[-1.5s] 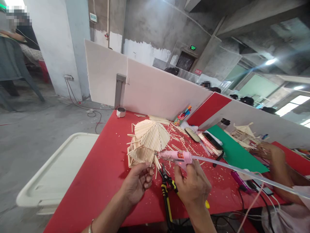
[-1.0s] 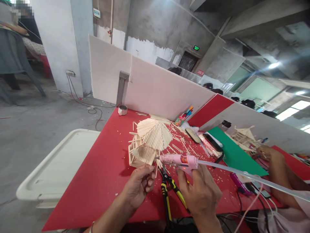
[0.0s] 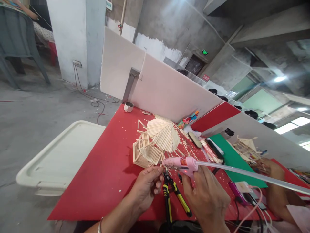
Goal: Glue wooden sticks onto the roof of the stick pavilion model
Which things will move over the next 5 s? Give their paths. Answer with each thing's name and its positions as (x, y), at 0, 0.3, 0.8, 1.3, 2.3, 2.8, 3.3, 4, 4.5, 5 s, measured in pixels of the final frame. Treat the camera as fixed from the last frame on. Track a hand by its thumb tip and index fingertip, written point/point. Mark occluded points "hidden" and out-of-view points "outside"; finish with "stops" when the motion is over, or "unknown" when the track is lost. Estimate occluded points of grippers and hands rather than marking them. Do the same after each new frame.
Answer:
left hand: (164, 167)/(161, 173) (164, 168)/(161, 174) (163, 168)/(160, 174) (163, 167)/(160, 173) (156, 165)/(159, 167) (157, 167)/(159, 167) (156, 167)/(159, 167) (159, 165)/(157, 169) (157, 166)/(159, 167) (158, 167)/(159, 167)

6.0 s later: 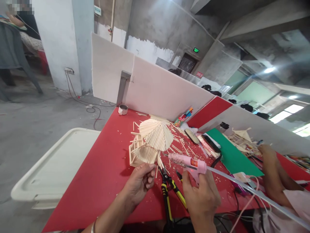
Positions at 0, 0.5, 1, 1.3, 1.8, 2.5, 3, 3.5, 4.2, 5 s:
pink hot glue gun: (191, 163) (183, 159) (180, 158) (181, 159) (181, 159) (183, 159) (183, 158) (190, 161) (200, 173) (198, 173)
left hand: (155, 166)/(154, 169) (156, 164)/(154, 168) (156, 163)/(155, 168) (154, 163)/(156, 166) (157, 163)/(153, 169) (157, 163)/(154, 168) (154, 162)/(155, 167) (156, 167)/(156, 167) (179, 182)/(171, 183) (179, 182)/(171, 190)
right hand: (187, 167)/(193, 169) (181, 164)/(187, 163) (180, 164)/(185, 160) (180, 164)/(186, 160) (181, 164)/(186, 160) (182, 164)/(186, 165) (179, 163)/(185, 164) (185, 166)/(192, 166) (203, 181)/(204, 179) (204, 183)/(201, 177)

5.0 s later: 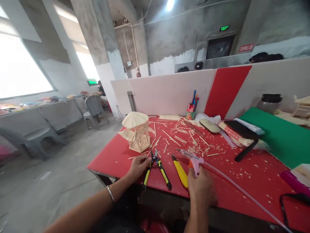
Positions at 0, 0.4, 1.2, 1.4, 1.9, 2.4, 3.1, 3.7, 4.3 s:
pink hot glue gun: (193, 159) (187, 158) stops
thin wooden stick: (137, 156) (137, 156) (137, 156) (137, 156) (139, 157) (139, 156) (139, 156) (131, 155) (128, 147)
left hand: (152, 158)/(149, 165) (149, 158)/(148, 164) (130, 155)/(132, 157) (132, 158)/(134, 157) (133, 157)/(134, 162) (133, 156)/(134, 160) (133, 157)/(135, 162) (130, 155)/(131, 159) (123, 147)/(125, 153)
right hand: (194, 168)/(199, 165) (187, 166)/(193, 163) (147, 164)/(148, 162) (150, 169)/(151, 164) (150, 163)/(152, 159) (140, 156)/(143, 157) (146, 152)/(146, 153) (133, 153)/(130, 156) (126, 154)/(128, 141)

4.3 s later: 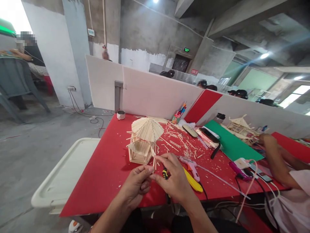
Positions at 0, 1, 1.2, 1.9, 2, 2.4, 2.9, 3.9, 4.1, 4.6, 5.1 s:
black and yellow pliers: (166, 173) (166, 173) (166, 173) (166, 173) (166, 173) (166, 173) (166, 173) (177, 183) (178, 181) (174, 180) (170, 181)
thin wooden stick: (154, 165) (149, 155) (149, 154) (150, 154) (150, 154) (152, 164) (161, 175) (169, 162) (174, 164) (174, 169) (171, 167)
left hand: (153, 168)/(150, 173) (146, 154)/(145, 162) (147, 152)/(144, 163) (150, 154)/(146, 161) (149, 154)/(146, 161) (147, 166)/(149, 169) (165, 172)/(163, 175) (173, 163)/(169, 164) (178, 165)/(172, 165) (176, 169)/(177, 171) (173, 170)/(174, 168)
right hand: (153, 174)/(154, 157) (150, 157)/(152, 145) (150, 156)/(152, 145) (152, 155)/(152, 144) (152, 155)/(152, 144) (152, 167)/(154, 154) (165, 186)/(175, 166) (173, 204)/(168, 181) (171, 206)/(176, 174) (174, 210)/(175, 174) (165, 204)/(164, 181)

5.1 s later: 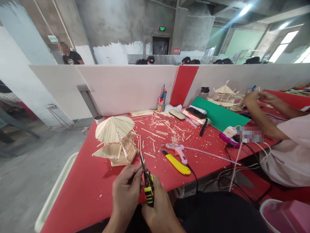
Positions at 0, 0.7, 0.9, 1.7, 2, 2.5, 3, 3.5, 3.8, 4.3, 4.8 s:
black and yellow pliers: (148, 180) (146, 183) (146, 184) (140, 197) stops
thin wooden stick: (141, 168) (141, 172) (141, 171) (132, 173) (125, 168) (120, 160) (121, 158) stops
left hand: (144, 170)/(146, 167) (143, 171)/(144, 169) (142, 170)/(142, 168) (136, 178)/(136, 181) (124, 172)/(125, 176) (125, 160)/(122, 165) (124, 159)/(121, 162) stops

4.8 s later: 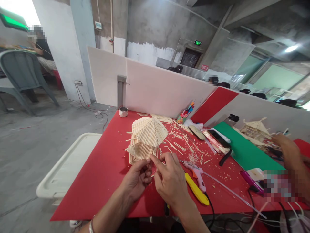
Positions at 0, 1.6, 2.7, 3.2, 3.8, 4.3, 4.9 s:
pink hot glue gun: (197, 170) (195, 169) (177, 153) (177, 152) (177, 152) (177, 153) (174, 153)
right hand: (160, 169)/(151, 154) (197, 176)/(197, 178) (179, 161)/(183, 159) (179, 161)/(182, 158) (180, 162)/(182, 160) (181, 162)/(183, 160) (177, 162)/(180, 159)

